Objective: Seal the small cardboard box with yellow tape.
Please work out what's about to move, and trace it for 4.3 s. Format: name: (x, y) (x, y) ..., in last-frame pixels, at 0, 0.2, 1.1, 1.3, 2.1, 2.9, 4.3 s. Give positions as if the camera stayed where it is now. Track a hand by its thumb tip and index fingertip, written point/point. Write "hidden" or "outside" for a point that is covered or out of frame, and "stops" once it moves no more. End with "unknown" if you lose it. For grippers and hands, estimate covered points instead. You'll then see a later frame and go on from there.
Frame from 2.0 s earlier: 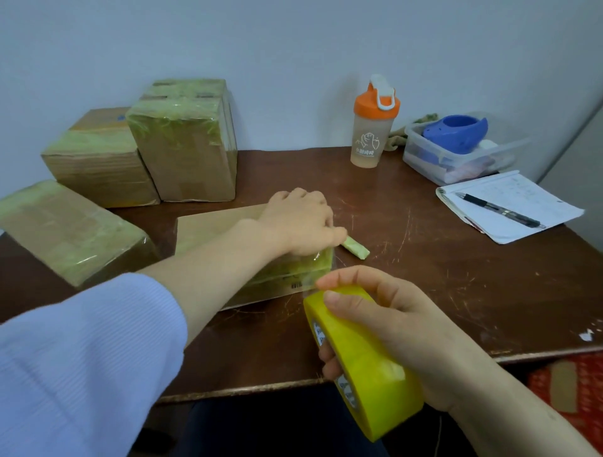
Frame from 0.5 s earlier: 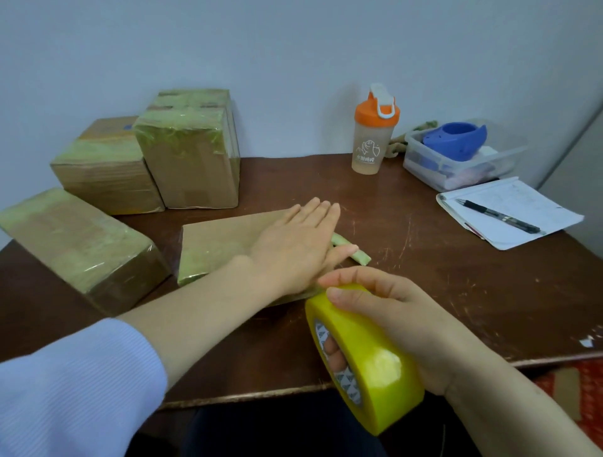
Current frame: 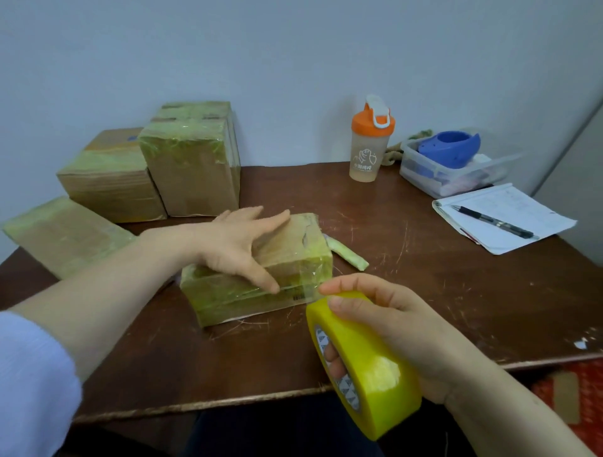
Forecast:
small cardboard box with shipping label: (259, 270) (259, 277) (263, 279) (265, 279) (270, 279) (268, 277) (255, 279)
yellow tape roll: (363, 365) (367, 357) (348, 259) (368, 327) (369, 364) (366, 358) (315, 209)
left hand: (279, 287)/(290, 212) (290, 273)/(295, 220) (309, 294)/(300, 225) (309, 294)/(305, 209) (349, 232)/(346, 205) (344, 237)/(336, 239) (301, 281)/(288, 204)
right hand: (326, 306)/(315, 296) (332, 307)/(316, 277) (314, 200)/(303, 188) (338, 265)/(322, 255) (327, 300)/(318, 300) (320, 293)/(314, 298) (294, 162)/(288, 134)

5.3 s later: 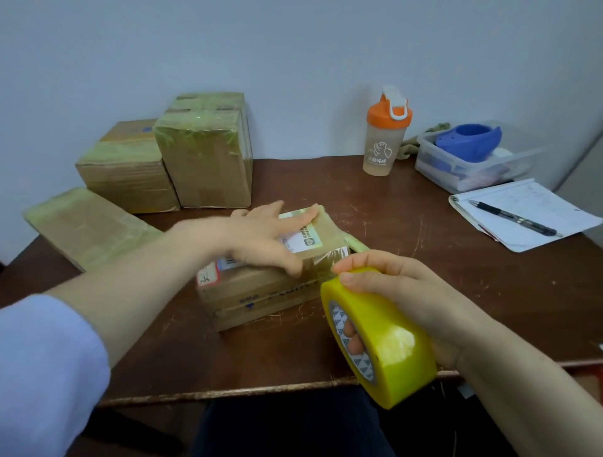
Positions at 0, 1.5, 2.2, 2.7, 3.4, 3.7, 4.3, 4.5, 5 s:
small cardboard box with shipping label: (273, 268) (272, 274) (268, 276) (265, 275) (270, 275) (268, 270) (269, 276) (268, 272) (267, 279)
yellow tape roll: (378, 337) (377, 332) (318, 202) (362, 262) (392, 353) (390, 348) stops
left hand: (304, 268)/(317, 207) (324, 265)/(315, 193) (309, 270)/(294, 210) (314, 277)/(302, 200) (308, 281)/(319, 217) (355, 238)/(348, 215) (371, 248)/(362, 248) (353, 247)/(348, 258) (303, 301)/(299, 217)
right hand: (334, 282)/(328, 277) (335, 276)/(328, 271) (295, 165)/(306, 132) (343, 200)/(319, 180) (352, 292)/(336, 287) (350, 290)/(335, 285) (349, 289)/(334, 285) (350, 288)/(333, 284) (348, 290)/(330, 274)

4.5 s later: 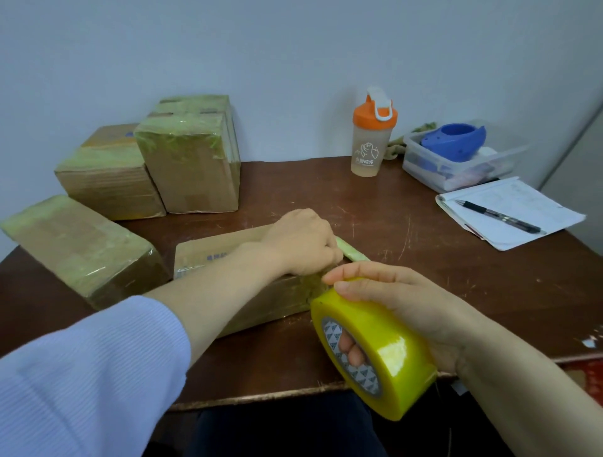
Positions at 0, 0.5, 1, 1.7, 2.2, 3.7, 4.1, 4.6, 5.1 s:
yellow tape roll: (372, 350) (371, 353) (316, 207) (351, 315) (350, 369) (346, 341) stops
left hand: (340, 250)/(335, 261) (288, 307)/(285, 221) (282, 242)/(272, 209) (294, 276)/(282, 190) (297, 273)/(303, 208) (331, 250)/(334, 265) (327, 214)/(322, 215) (338, 237)/(336, 237) (323, 254)/(322, 206)
right hand: (332, 294)/(317, 289) (330, 296)/(314, 279) (289, 157)/(288, 132) (328, 248)/(306, 235) (323, 315)/(307, 296) (307, 285)/(300, 280) (307, 284)/(301, 281) (308, 281)/(302, 277) (312, 283)/(303, 281)

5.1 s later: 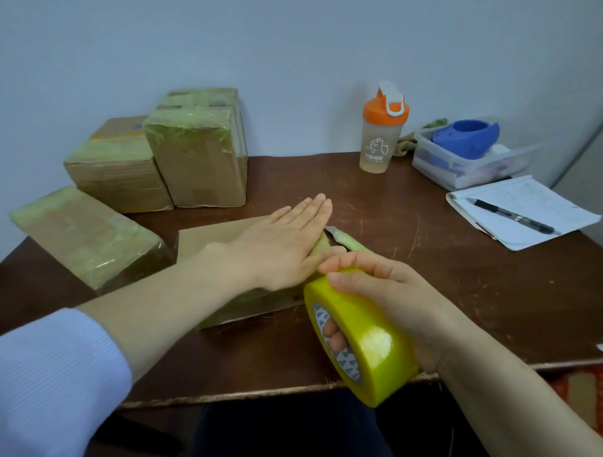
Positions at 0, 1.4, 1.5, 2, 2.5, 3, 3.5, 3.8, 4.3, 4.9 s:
small cardboard box with shipping label: (257, 268) (257, 269) (256, 269) (257, 269) (257, 268) (247, 278) (261, 266) stops
yellow tape roll: (360, 337) (360, 336) (359, 336) (360, 337) (361, 338) (361, 263) (303, 189) (351, 225) (390, 338) (388, 333)
left hand: (333, 251)/(332, 202) (303, 283)/(321, 214) (300, 289)/(332, 218) (293, 291)/(328, 220) (311, 277)/(329, 220) (282, 238)/(290, 234) (309, 263)/(281, 189) (306, 265)/(284, 182) (304, 268)/(307, 194) (351, 241)/(333, 235)
right hand: (323, 281)/(313, 278) (325, 279)/(314, 274) (325, 279)/(313, 274) (323, 280)/(313, 273) (323, 280)/(315, 276) (351, 212)/(319, 174) (276, 147)/(284, 119) (311, 155)/(301, 155) (348, 272)/(338, 276) (336, 271)/(331, 276)

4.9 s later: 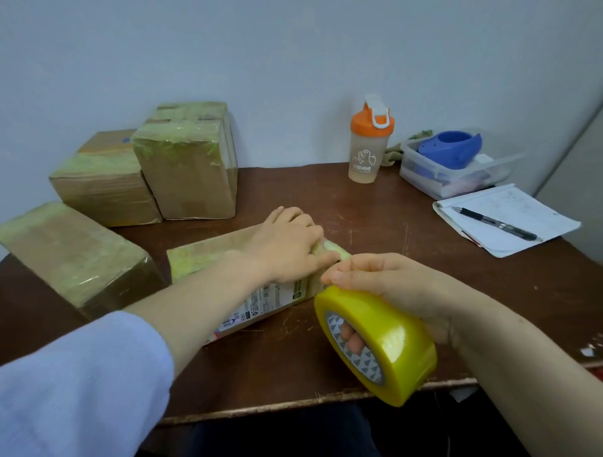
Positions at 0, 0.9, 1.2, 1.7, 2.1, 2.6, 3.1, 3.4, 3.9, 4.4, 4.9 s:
yellow tape roll: (374, 344) (372, 344) (354, 271) (328, 231) (360, 359) (361, 358) (359, 353) (360, 355) (345, 256) (336, 251) (354, 389)
left hand: (338, 251)/(322, 246) (288, 293)/(280, 217) (277, 251)/(283, 246) (301, 280)/(284, 205) (302, 278)/(310, 205) (341, 256)/(332, 232) (339, 256)/(330, 266) (308, 249)/(322, 198) (278, 243)/(277, 244) (296, 288)/(286, 208) (295, 288)/(310, 222)
right hand: (322, 283)/(318, 288) (324, 285)/(313, 287) (317, 213)/(293, 196) (291, 168)/(286, 155) (323, 301)/(315, 287) (313, 299)/(308, 292) (312, 296)/(306, 292) (314, 300)/(308, 289) (335, 208)/(311, 161) (294, 196)/(285, 176) (319, 329)/(307, 311)

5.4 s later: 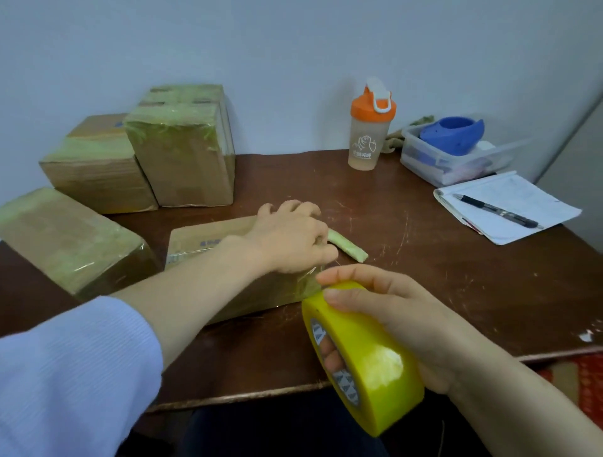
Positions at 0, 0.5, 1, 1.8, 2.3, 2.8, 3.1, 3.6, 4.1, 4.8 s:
small cardboard box with shipping label: (246, 265) (248, 265) (244, 277) (241, 265) (244, 266) (241, 263) (234, 248) (236, 243) stops
yellow tape roll: (363, 358) (365, 348) (363, 343) (335, 286) (360, 390) (359, 366) (337, 338) (325, 332) stops
light green utility knife: (345, 245) (345, 245) (345, 245) (345, 245) (345, 245) (345, 245) (345, 245) (345, 245) (345, 245) (290, 200)
left hand: (333, 250)/(327, 255) (328, 257)/(326, 269) (280, 285)/(280, 209) (289, 268)/(279, 189) (283, 266)/(301, 206) (341, 246)/(322, 246) (331, 235)/(332, 217) (288, 241)/(273, 297) (321, 270)/(316, 280) (318, 261)/(324, 278)
right hand: (319, 300)/(310, 283) (324, 291)/(313, 274) (323, 292)/(304, 266) (302, 225)/(284, 206) (317, 323)/(299, 310) (318, 299)/(300, 290) (298, 278)/(290, 268) (295, 280)/(282, 241) (347, 236)/(360, 220) (264, 216)/(266, 217)

